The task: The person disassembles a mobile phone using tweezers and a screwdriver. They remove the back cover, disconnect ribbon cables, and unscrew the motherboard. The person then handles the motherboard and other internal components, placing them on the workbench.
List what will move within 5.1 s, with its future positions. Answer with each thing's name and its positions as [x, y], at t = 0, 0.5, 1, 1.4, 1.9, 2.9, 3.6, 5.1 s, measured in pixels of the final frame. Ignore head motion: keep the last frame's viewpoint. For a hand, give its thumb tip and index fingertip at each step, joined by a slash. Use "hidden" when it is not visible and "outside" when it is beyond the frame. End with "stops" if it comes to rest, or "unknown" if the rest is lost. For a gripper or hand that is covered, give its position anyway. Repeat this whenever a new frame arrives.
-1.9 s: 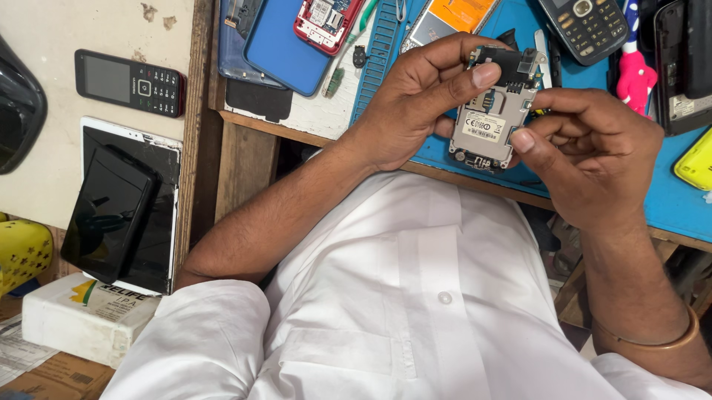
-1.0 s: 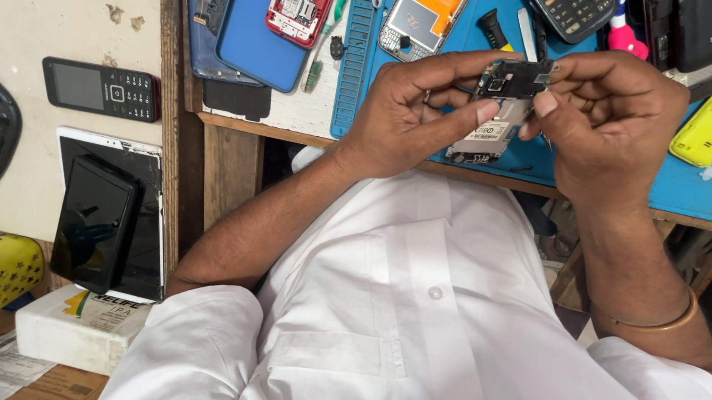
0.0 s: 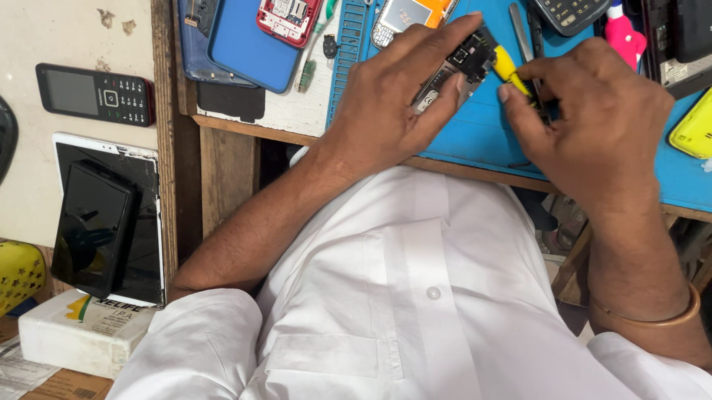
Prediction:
opened phone body with circuit board: [454, 73] [468, 79] stops
yellow and black screwdriver: [512, 76] [619, 48] [564, 51] [567, 54] [556, 61] [569, 48] [556, 57] [579, 47]
left hand: [454, 80]/[468, 22] [471, 110]/[475, 57] [471, 110]/[475, 63] [468, 110]/[477, 64] [473, 109]/[475, 64] [474, 103]/[486, 33] [482, 112]/[480, 8] [481, 114]/[480, 17]
right hand: [506, 91]/[532, 76] [590, 67]/[599, 59] [552, 73]/[585, 51] [543, 70]/[601, 42] [548, 94]/[620, 36] [524, 75]/[601, 18] [525, 73]/[606, 21] [541, 74]/[649, 11]

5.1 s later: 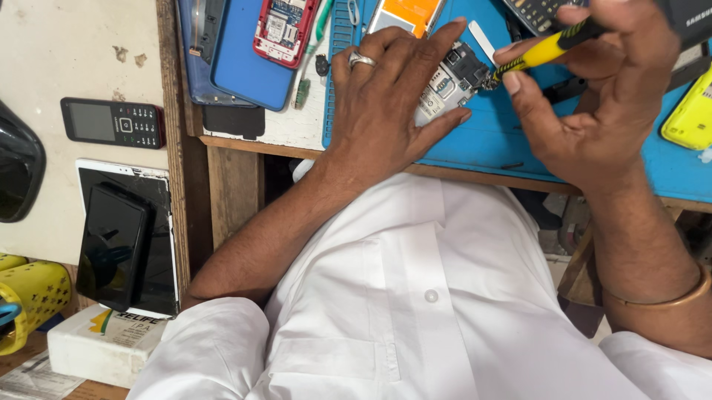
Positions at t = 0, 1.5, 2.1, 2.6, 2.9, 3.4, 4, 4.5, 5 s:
opened phone body with circuit board: [449, 86] [448, 99] [439, 94] [440, 99] [441, 97] [443, 95] [448, 81] [452, 84] [456, 93]
yellow and black screwdriver: [543, 52] [531, 85] [508, 92] [496, 98] [521, 84] [529, 60] [537, 56] [555, 46] [575, 31]
left hand: [469, 119]/[455, 30] [468, 128]/[465, 32] [461, 128]/[453, 42] [461, 128]/[449, 46] [465, 128]/[451, 47] [466, 125]/[455, 40] [467, 114]/[459, 24] [465, 117]/[469, 34] [470, 129]/[469, 32]
right hand: [521, 77]/[603, 15] [492, 93]/[562, 58] [488, 112]/[519, 86] [481, 113]/[505, 95] [488, 97]/[549, 66] [499, 81]/[558, 39] [502, 78]/[600, 16] [528, 68]/[610, 4] [539, 57]/outside

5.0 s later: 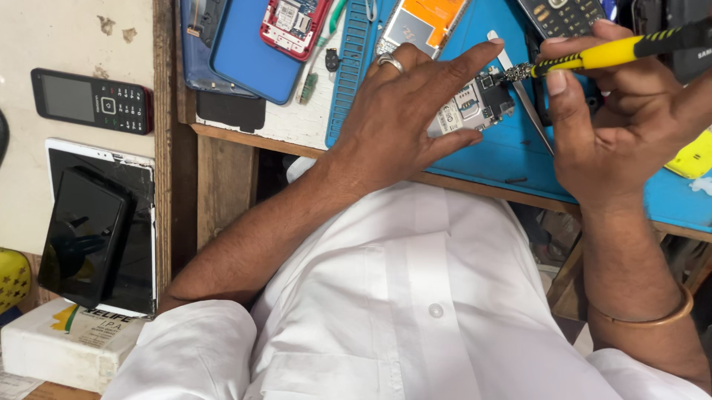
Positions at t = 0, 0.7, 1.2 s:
yellow and black screwdriver: [603, 54] [567, 57] [555, 44]
left hand: [480, 143]/[497, 43] [477, 146]/[483, 42] [473, 142]/[475, 40]
right hand: [558, 76]/[668, 27] [536, 75]/[645, 34] [528, 74]/[616, 16]

